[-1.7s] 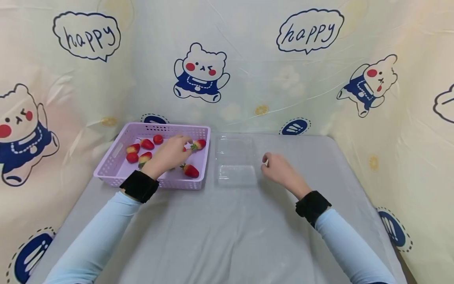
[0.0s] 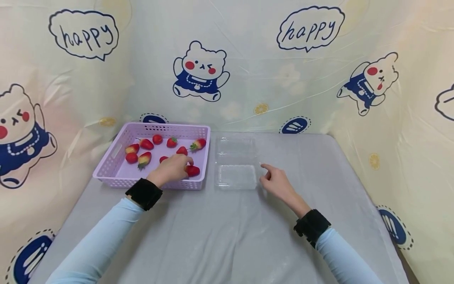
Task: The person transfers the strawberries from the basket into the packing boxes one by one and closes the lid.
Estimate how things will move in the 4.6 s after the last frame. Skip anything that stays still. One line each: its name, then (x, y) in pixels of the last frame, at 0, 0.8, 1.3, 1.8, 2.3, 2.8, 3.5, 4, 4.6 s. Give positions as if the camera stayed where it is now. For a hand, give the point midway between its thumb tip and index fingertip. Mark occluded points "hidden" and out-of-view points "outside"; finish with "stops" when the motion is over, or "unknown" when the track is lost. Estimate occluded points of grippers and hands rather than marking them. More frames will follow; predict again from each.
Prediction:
large red and yellow strawberry with green leaves: (192, 171) (193, 170) (192, 168) (190, 163) (195, 154) (204, 154) (216, 157) (225, 161) (232, 163)
left hand: (185, 171) (186, 171) (185, 169) (184, 165) (186, 155) (196, 154) (208, 159) (217, 162) (224, 164)

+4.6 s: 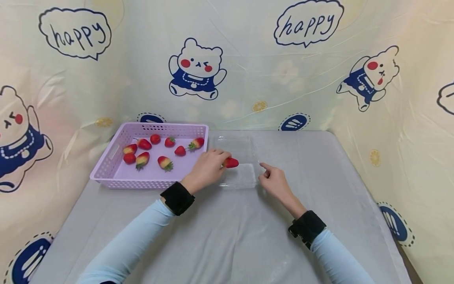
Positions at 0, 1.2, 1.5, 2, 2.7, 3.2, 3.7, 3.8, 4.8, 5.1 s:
left hand: (222, 164) (225, 166) (226, 166) (225, 167) (225, 168) (224, 168) (226, 169) (226, 167) (225, 176) (225, 174)

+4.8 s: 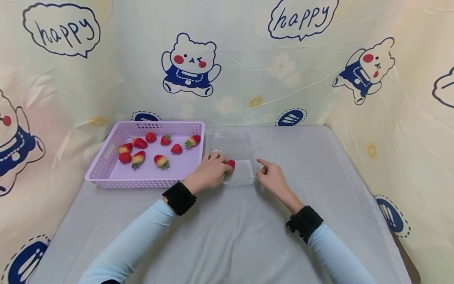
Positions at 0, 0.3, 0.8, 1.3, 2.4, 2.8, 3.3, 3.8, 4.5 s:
left hand: (222, 173) (222, 171) (222, 171) (223, 165) (206, 143) (201, 134) (193, 131) (182, 132) (177, 141)

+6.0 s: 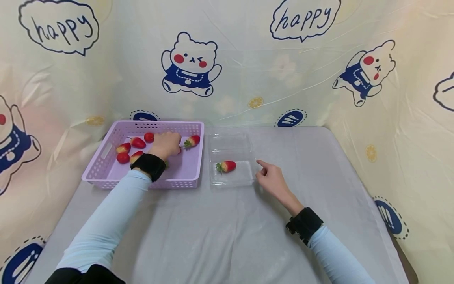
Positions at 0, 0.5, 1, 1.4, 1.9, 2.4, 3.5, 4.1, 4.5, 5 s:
small red strawberry: (178, 150) (179, 150) (179, 150) (180, 147) (180, 144) (184, 142) (192, 141) (204, 146) (214, 153) (223, 157)
left hand: (172, 147) (172, 148) (172, 148) (173, 145) (174, 144) (177, 143) (186, 141) (200, 145) (210, 152) (219, 158)

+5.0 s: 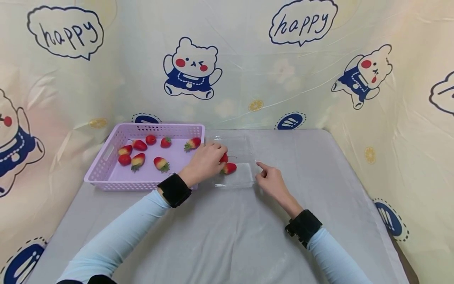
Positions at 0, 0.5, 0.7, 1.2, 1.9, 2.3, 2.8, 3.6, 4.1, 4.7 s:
small red strawberry: (223, 158) (230, 161) (233, 163) (238, 166) (239, 167) (237, 167) stops
left hand: (220, 159) (226, 164) (228, 164) (233, 167) (234, 167) (232, 167) stops

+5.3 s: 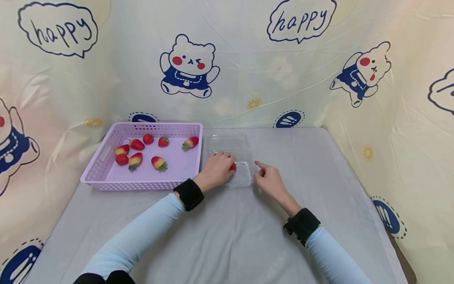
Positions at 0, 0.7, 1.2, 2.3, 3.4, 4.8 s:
left hand: (228, 167) (227, 156) (224, 148) (198, 131) (185, 143) (183, 147)

